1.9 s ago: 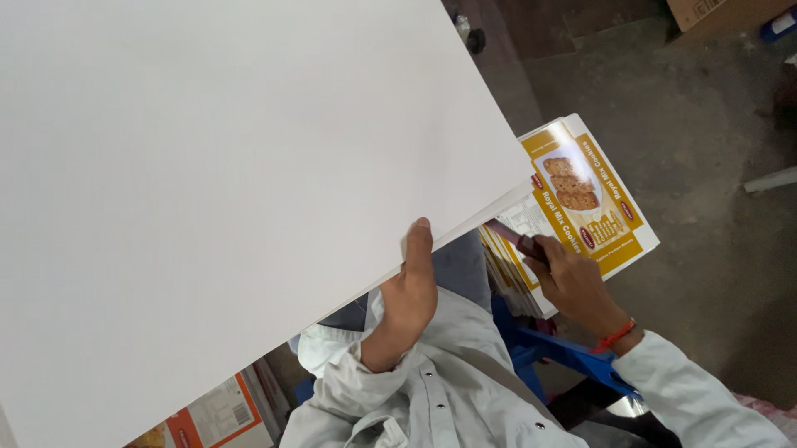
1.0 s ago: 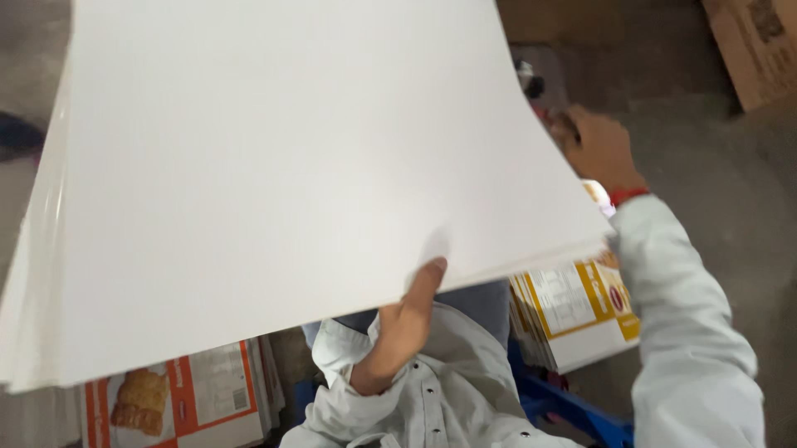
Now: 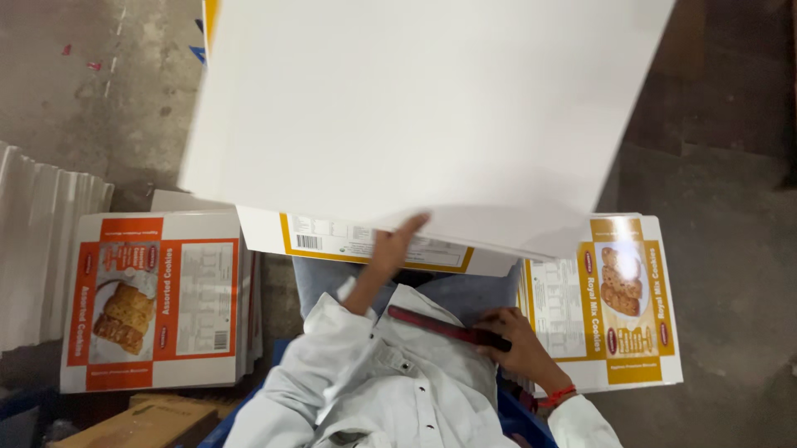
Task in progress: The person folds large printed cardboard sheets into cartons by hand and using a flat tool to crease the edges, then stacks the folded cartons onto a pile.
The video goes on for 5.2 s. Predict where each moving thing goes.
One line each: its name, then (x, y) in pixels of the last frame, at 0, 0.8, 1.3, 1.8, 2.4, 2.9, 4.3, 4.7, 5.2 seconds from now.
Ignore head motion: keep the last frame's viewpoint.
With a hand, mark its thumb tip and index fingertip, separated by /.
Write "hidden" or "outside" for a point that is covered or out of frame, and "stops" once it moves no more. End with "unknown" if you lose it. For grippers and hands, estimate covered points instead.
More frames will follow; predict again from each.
bundle of yellow cookie carton sheets: (417, 106) (675, 181) (616, 56) (484, 114) (465, 115) (433, 100) (676, 240) (685, 306) (625, 284)
bundle of yellow cookie carton sheets: (374, 243) (374, 243) (385, 129) (464, 115) (457, 115) (438, 99) (689, 239) (696, 302) (629, 283)
left hand: (424, 218)/(429, 214) (298, 203)/(277, 188) (308, 177)/(297, 188) (317, 187)/(312, 170) (279, 131)/(276, 139) (321, 179)/(308, 158) (627, 218)/(614, 198) (653, 253)/(655, 240) (569, 218)/(573, 209)
right hand: (484, 343)/(482, 317) (775, 320)/(794, 285) (470, 217)/(478, 176) (415, 241)/(424, 205) (584, 159)/(589, 153) (528, 227)/(533, 210) (619, 308)/(635, 314) (616, 354)/(627, 359) (607, 352)/(607, 368)

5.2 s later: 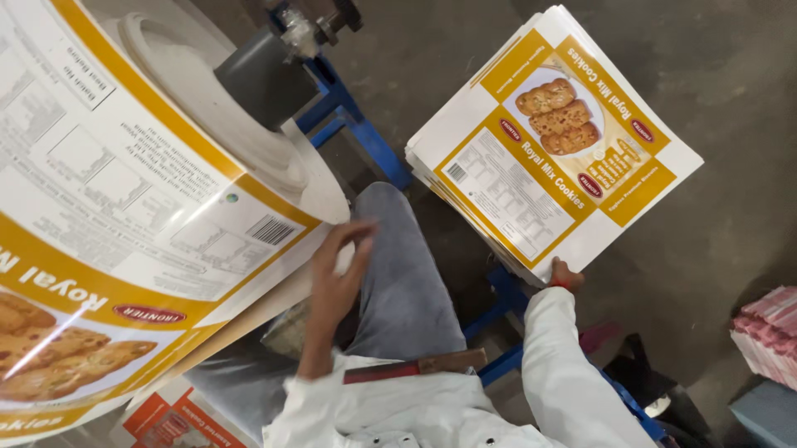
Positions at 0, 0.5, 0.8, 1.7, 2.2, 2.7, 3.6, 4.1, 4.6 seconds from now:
red knife with wooden handle: (413, 368) (413, 368) (413, 368) (324, 280) (227, 288) (282, 91) (264, 261) (293, 107) (375, 155)
bundle of yellow cookie carton sheets: (554, 143) (534, 185) stops
large roll of laminated printed sheets: (137, 212) (101, 200) (142, 175) (158, 179) (135, 179) (178, 168) (180, 192) (165, 172) (195, 195)
left hand: (369, 243)/(370, 226) outside outside outside (132, 323)/outside unknown
right hand: (558, 247)/(570, 256) (481, 179)/(485, 185) (379, 326)/(385, 302) (322, 327)/(330, 336) (210, 311)/(218, 322) (261, 164)/(278, 140) (232, 267)/(237, 279) (256, 172)/(276, 148) (343, 196)/(341, 204)

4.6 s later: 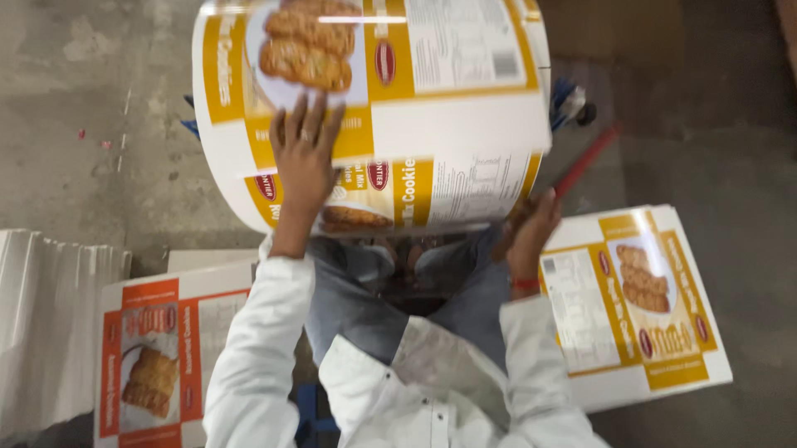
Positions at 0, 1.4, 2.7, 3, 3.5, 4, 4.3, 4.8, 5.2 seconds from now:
red knife with wooden handle: (563, 187) (520, 200) (543, 131) (525, 192) (517, 186) (499, 137) (544, 155) (519, 222) (409, 239)
large roll of laminated printed sheets: (367, 156) (367, 201) (360, 136) (364, 191) (366, 193) (363, 138) (364, 159) (372, 224) (372, 224)
bundle of yellow cookie carton sheets: (374, 62) (354, 79) (346, 24) (347, 73) (363, 68) (357, 30) (347, 41) (341, 108) (348, 97)
left hand: (333, 150)/(338, 100) (317, 160)/(321, 123) (305, 82)/(309, 36) (310, 145)/(313, 107) (334, 149)/(339, 99) (314, 88)/(306, 30) (308, 107)/(311, 56) (317, 194)/(324, 167) (330, 189)/(334, 158)
right hand: (545, 193)/(531, 201) (487, 205)/(497, 205) (506, 157)/(519, 163) (491, 205)/(502, 210) (500, 192)/(482, 200) (471, 156)/(478, 152) (503, 176)/(521, 182) (501, 229)/(505, 228) (410, 233)/(399, 246)

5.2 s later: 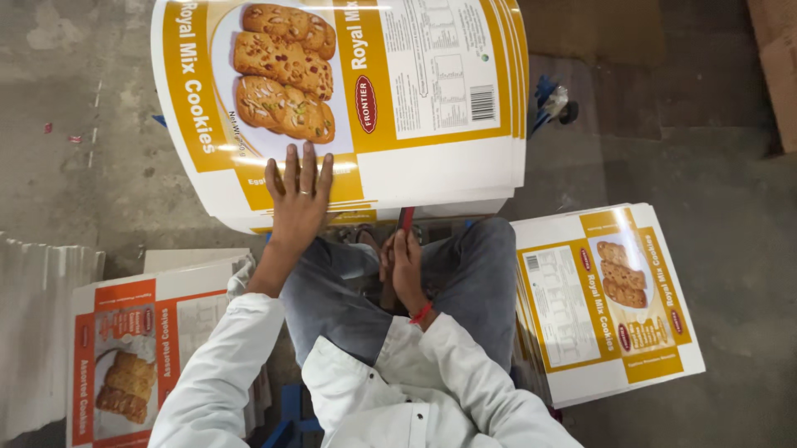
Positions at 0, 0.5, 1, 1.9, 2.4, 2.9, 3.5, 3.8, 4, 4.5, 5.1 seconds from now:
red knife with wooden handle: (402, 236) (457, 147) (524, 161) (406, 234) (552, 111) (526, 175) (524, 175) (377, 248) (392, 250) (543, 95) (542, 151)
large roll of laminated printed sheets: (361, 215) (351, 129) (358, 133) (357, 214) (353, 120) (357, 142) (395, 220) (395, 220) (395, 220) (381, 86) (381, 128)
bundle of yellow cookie carton sheets: (342, 93) (363, 16) (359, 19) (355, 92) (350, 0) (350, 31) (336, 92) (342, 102) (351, 97) outside (358, 15)
left hand: (324, 185)/(327, 154) (320, 72)/(324, 22) (321, 64)/(322, 16) (322, 180)/(328, 156) (304, 45)/outside (306, 91)/(308, 37) (309, 186)/(313, 166) (320, 190)/(323, 170) (320, 185)/(323, 160) (314, 28)/outside (309, 79)/(315, 26)
right hand: (403, 230)/(392, 243) (455, 158)/(447, 172) (495, 175)/(502, 181) (391, 225)/(392, 235) (500, 138)/(520, 139) (495, 187)/(504, 196) (472, 217)/(471, 217) (360, 257)/(367, 239) (377, 254)/(381, 239) (499, 122)/(541, 111) (492, 165)/(527, 157)

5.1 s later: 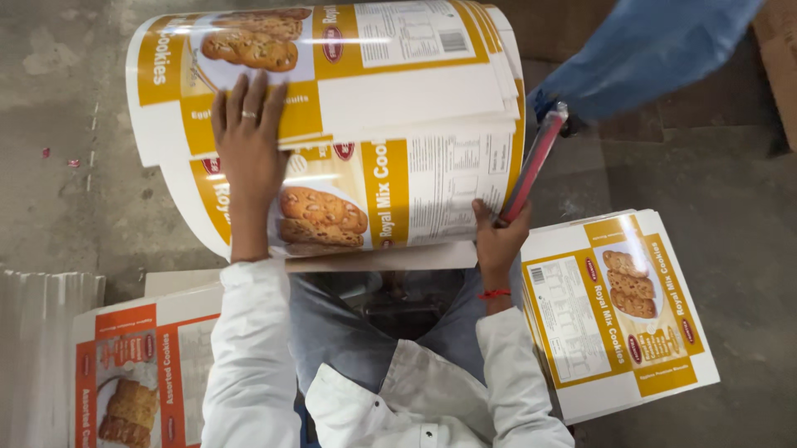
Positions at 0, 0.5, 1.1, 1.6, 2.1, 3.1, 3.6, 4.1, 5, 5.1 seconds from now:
red knife with wooden handle: (526, 184) (523, 246) (360, 293) (518, 145) (521, 185) (409, 263) (505, 233) (499, 249) (486, 280) (494, 311)
large roll of laminated printed sheets: (349, 187) (341, 260) (341, 260) (328, 170) (335, 191) (349, 248) stops
bundle of yellow cookie carton sheets: (324, 68) (325, 131) (327, 136) (315, 49) (313, 71) (328, 130) (329, 133) (327, 134) (327, 122) (327, 124)
left hand: (281, 132)/(280, 84) (292, 225)/(296, 196) (300, 223)/(301, 195) (268, 93)/(269, 46) (273, 135)/(271, 86) (304, 226)/(308, 189) (310, 231)/(313, 187) (301, 215)/(306, 171) (303, 199)/(302, 143) (302, 198)/(302, 143)
right hand: (475, 201)/(511, 190) (482, 241)/(490, 249) (351, 302)/(363, 298) (495, 159)/(508, 158) (499, 200)/(510, 198) (413, 256)/(411, 256) (512, 235)/(507, 232) (521, 213)/(516, 204) (507, 277)/(517, 277) (507, 302)/(519, 302)

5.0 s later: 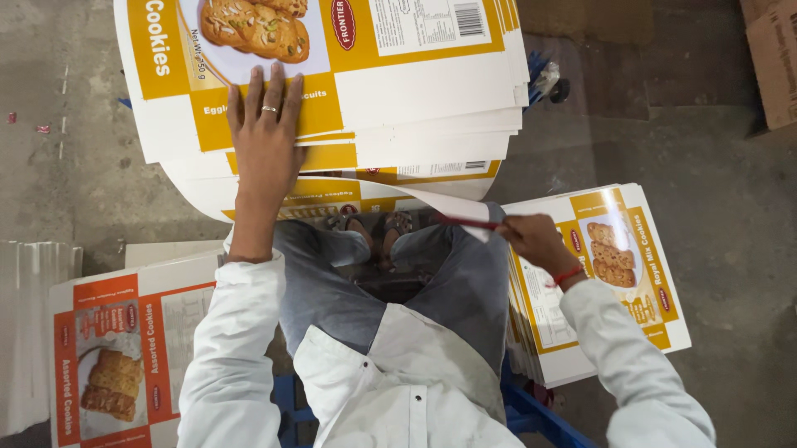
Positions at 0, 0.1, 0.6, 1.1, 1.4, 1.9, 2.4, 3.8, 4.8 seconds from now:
red knife with wooden handle: (479, 225) (485, 257) (439, 354) stops
large roll of laminated printed sheets: (342, 187) (342, 187) (342, 187) (342, 187) (351, 196) (335, 244) stops
bundle of yellow cookie carton sheets: (324, 56) (325, 58) (329, 61) (339, 64) (343, 77) (331, 86) (324, 105) (290, 123) (325, 151)
left hand: (297, 140)/(298, 76) (296, 140)/(298, 75) (291, 117)/(295, 73) (302, 109)/(304, 71) (306, 139)/(313, 100) (294, 170)/(299, 132) (260, 198)/(244, 170) (275, 266)/(289, 244) (234, 313)/(227, 298)
right hand: (497, 230)/(506, 232) (496, 255)/(507, 256) (452, 308)/(444, 283) (449, 279)/(442, 265) (525, 179)/(476, 168) (491, 94)/(481, 92) (469, 153)/(470, 138) (370, 244)/(366, 239) (392, 252)/(390, 244)

